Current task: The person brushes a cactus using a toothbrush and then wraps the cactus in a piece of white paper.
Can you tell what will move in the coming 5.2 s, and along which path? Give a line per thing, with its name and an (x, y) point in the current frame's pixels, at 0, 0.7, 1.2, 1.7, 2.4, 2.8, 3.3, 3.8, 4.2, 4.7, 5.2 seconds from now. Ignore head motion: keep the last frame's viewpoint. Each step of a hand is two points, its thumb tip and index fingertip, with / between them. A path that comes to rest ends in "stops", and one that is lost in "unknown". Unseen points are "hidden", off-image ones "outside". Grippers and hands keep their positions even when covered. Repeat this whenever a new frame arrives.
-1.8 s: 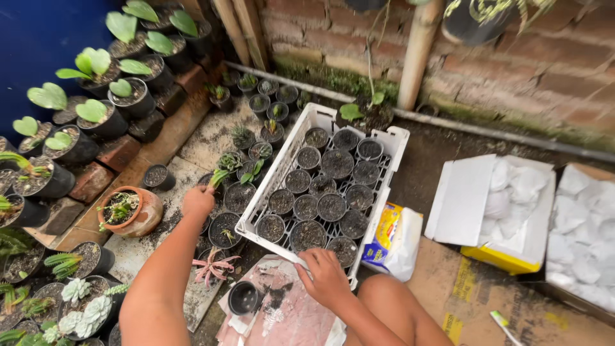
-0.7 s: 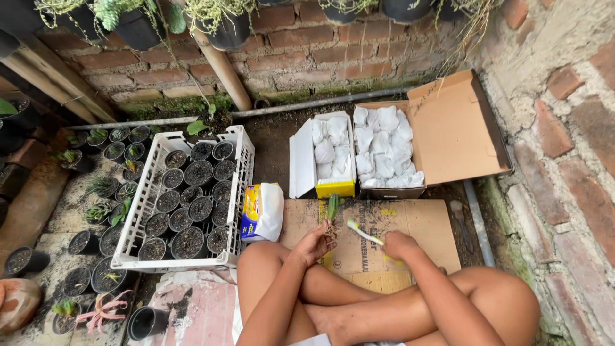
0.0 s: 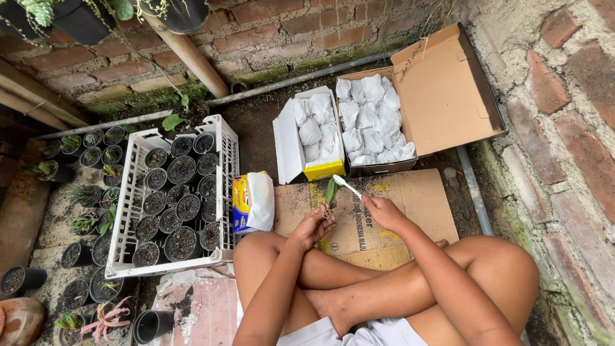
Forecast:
small green cactus: (332, 192) (330, 188) (320, 187) (331, 191) (335, 194) (328, 188) (329, 188) (321, 187) (307, 185) (320, 195) (330, 198)
white and green toothbrush: (350, 188) (340, 199) (333, 207) (348, 186) (348, 185) (333, 205) (350, 185) (335, 207) (335, 225) (341, 207) (341, 230)
left hand: (324, 204)/(330, 210) (323, 204)/(328, 208) (318, 201)/(324, 203) (329, 205)/(333, 208) (328, 207)/(331, 213) (324, 208)/(326, 209) (324, 208)/(321, 208) (319, 202)/(326, 205) (309, 197)/(321, 197) (327, 210)/(330, 214) (331, 217)/(327, 211)
right hand: (365, 197)/(365, 213) (355, 202)/(374, 220) (349, 209)/(369, 229) (364, 193)/(380, 215) (363, 194)/(382, 213) (349, 210)/(371, 227) (365, 193)/(378, 217) (351, 208)/(372, 228) (347, 222)/(372, 236) (353, 209)/(371, 229) (353, 226)/(374, 246)

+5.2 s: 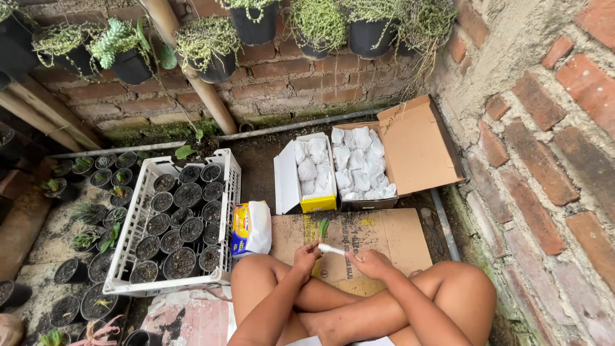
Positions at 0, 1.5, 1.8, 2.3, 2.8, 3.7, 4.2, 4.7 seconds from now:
small green cactus: (323, 229) (329, 230) (328, 230) (329, 229) (330, 236) (333, 241) (327, 235) (328, 232)
white and green toothbrush: (335, 251) (341, 241) (337, 248) (337, 247) (341, 236) (348, 238) (345, 233) (342, 231)
right hand: (345, 252)/(362, 271) (349, 244)/(365, 262) (345, 250)/(364, 268) (344, 247)/(360, 267) (348, 241)/(363, 261) (355, 237)/(366, 260) (351, 237)/(366, 256) (349, 234)/(362, 255)

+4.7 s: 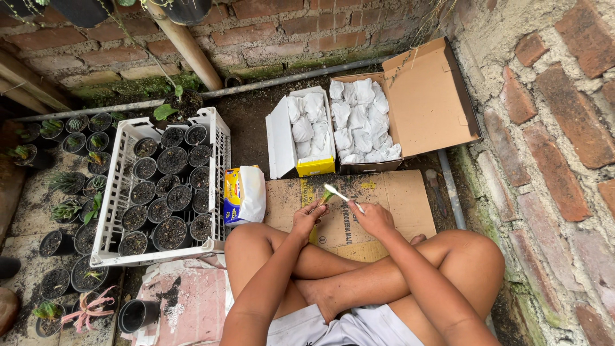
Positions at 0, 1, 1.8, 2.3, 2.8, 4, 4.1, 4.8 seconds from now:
small green cactus: (327, 196) (323, 190) (324, 188) (325, 191) (323, 196) (345, 209) (341, 213) (326, 205)
white and green toothbrush: (342, 196) (333, 213) (337, 202) (334, 206) (342, 195) (351, 183) (348, 186) (333, 192)
left hand: (326, 206)/(320, 201) (317, 204)/(312, 196) (319, 203)/(315, 198) (317, 202)/(317, 198) (318, 202)/(323, 199) (330, 211)/(330, 215) (326, 206)/(325, 214) (321, 200)/(320, 197)
right hand: (349, 199)/(363, 221) (340, 214)/(362, 230) (343, 203)/(361, 225) (341, 210)/(357, 226) (348, 199)/(361, 220) (351, 193)/(356, 211) (347, 202)/(355, 216) (344, 201)/(341, 212)

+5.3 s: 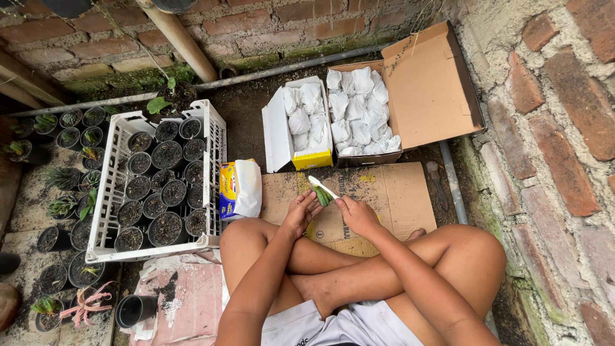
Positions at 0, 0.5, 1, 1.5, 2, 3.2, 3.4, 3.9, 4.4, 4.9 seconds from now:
small green cactus: (322, 196) (318, 194) (308, 189) (307, 189) (321, 199) (309, 192) (308, 191) (330, 193) (342, 174) (324, 188)
white and green toothbrush: (325, 188) (323, 191) (327, 195) (338, 189) (330, 195) (338, 207) (346, 200) (335, 200) (341, 167) (340, 169)
left hand: (315, 192)/(312, 191) (310, 191)/(307, 190) (301, 187)/(299, 186) (301, 184)/(306, 189) (315, 192)/(317, 194) (302, 187)/(304, 188) (299, 186)/(303, 186) (311, 191)/(311, 187) (313, 190)/(316, 196) (322, 194)/(317, 190)
right hand: (338, 200)/(343, 211) (335, 203)/(341, 214) (339, 204)/(343, 214) (346, 199)/(352, 208) (338, 205)/(346, 213) (352, 212)/(357, 223) (358, 204)/(363, 218) (346, 206)/(351, 218) (346, 186)/(358, 176) (327, 196)/(336, 194)

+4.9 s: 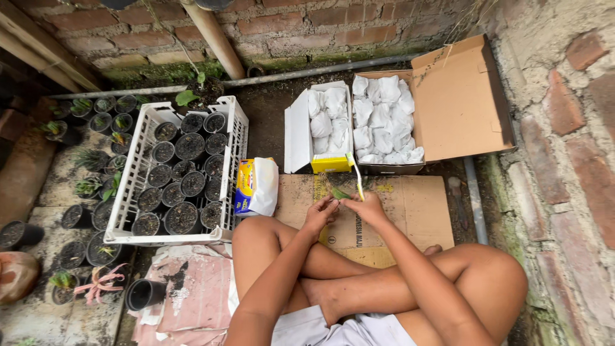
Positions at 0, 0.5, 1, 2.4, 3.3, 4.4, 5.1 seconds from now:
small green cactus: (339, 194) (335, 202) (329, 201) (330, 207) (328, 206) (328, 207) (323, 207)
white and green toothbrush: (357, 177) (349, 195) (341, 207) (338, 204) (337, 201) (341, 199) (337, 205)
left hand: (337, 201)/(331, 196) (331, 201)/(332, 201) (327, 196)/(323, 189) (331, 198)/(326, 192) (327, 198)/(326, 194) (328, 199)/(330, 200) (320, 194)/(328, 198)
right hand: (341, 203)/(351, 201) (344, 208)/(352, 225) (345, 221)/(352, 233) (342, 217)/(348, 228) (341, 213)/(350, 222) (342, 211)/(351, 223) (342, 213)/(347, 228)

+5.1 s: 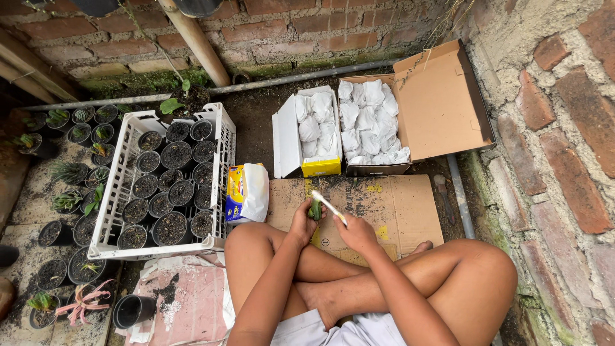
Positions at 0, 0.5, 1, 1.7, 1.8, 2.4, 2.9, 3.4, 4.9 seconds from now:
small green cactus: (315, 210) (310, 206) (313, 209) (311, 207) (310, 202) (318, 207) (302, 198) stops
white and green toothbrush: (330, 207) (323, 212) (328, 207) (326, 211) (323, 218) (326, 204) (326, 209) stops
left hand: (311, 197)/(319, 201) (303, 196)/(311, 199) (309, 196)/(318, 202) (307, 198)/(318, 200) (304, 197)/(317, 199) (310, 196)/(314, 195) (294, 193)/(298, 191) (291, 193)/(297, 192) (295, 196)/(295, 199)
right hand: (335, 214)/(341, 228) (330, 218)/(342, 230) (331, 214)/(344, 228) (331, 219)/(340, 235) (329, 225)/(343, 238) (335, 215)/(340, 220) stops

